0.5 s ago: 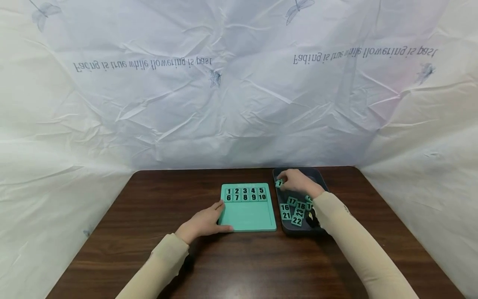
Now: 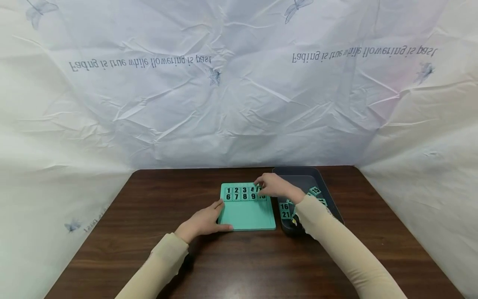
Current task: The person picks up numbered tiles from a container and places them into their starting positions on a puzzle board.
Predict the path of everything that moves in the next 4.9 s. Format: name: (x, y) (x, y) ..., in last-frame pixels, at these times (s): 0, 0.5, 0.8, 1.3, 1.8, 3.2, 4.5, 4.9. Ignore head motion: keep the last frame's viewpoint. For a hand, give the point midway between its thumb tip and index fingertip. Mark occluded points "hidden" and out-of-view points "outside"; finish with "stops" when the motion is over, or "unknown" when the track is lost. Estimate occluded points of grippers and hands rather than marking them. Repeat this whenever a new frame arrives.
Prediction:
green number 11 tile: (258, 189) (241, 202) (236, 202) (231, 194) stops
left hand: (229, 216) (231, 213) (230, 211) (228, 204) stops
right hand: (258, 191) (239, 204) (234, 205) (229, 196) (227, 194) (269, 164) (279, 176) (280, 178)

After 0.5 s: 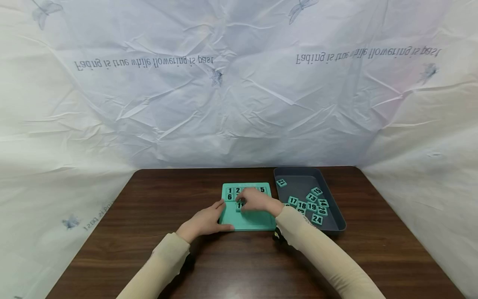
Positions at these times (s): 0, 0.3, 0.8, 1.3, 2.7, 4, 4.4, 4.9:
green number 11 tile: (240, 205) (236, 205) (231, 197) stops
left hand: (230, 217) (229, 214) (228, 207) stops
right hand: (238, 207) (233, 208) (229, 198) (227, 197) (271, 168) (282, 180) (282, 182) (281, 188)

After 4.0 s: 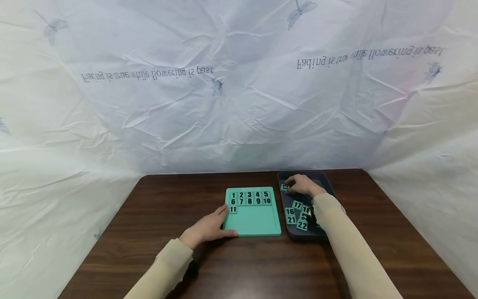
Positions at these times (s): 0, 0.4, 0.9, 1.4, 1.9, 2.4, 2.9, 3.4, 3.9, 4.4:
green number 12 tile: (285, 188) (287, 193) (287, 195) (287, 197) (287, 193) (281, 181) (260, 188) (246, 208) (244, 213) (242, 210)
right hand: (288, 189) (288, 191) (287, 197) (289, 197) (290, 193) (283, 183) (261, 190) (246, 211) (244, 214) (241, 213)

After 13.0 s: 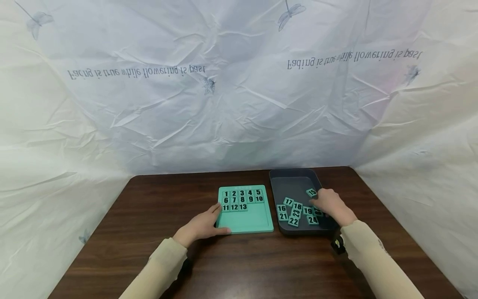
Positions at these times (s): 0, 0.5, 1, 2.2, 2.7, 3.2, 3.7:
green number 14 tile: (316, 203) (309, 199) (302, 196) (289, 181) (268, 180) (258, 186) (259, 194)
right hand: (318, 206) (312, 205) (304, 199) (292, 183) (270, 181) (258, 189) (259, 197)

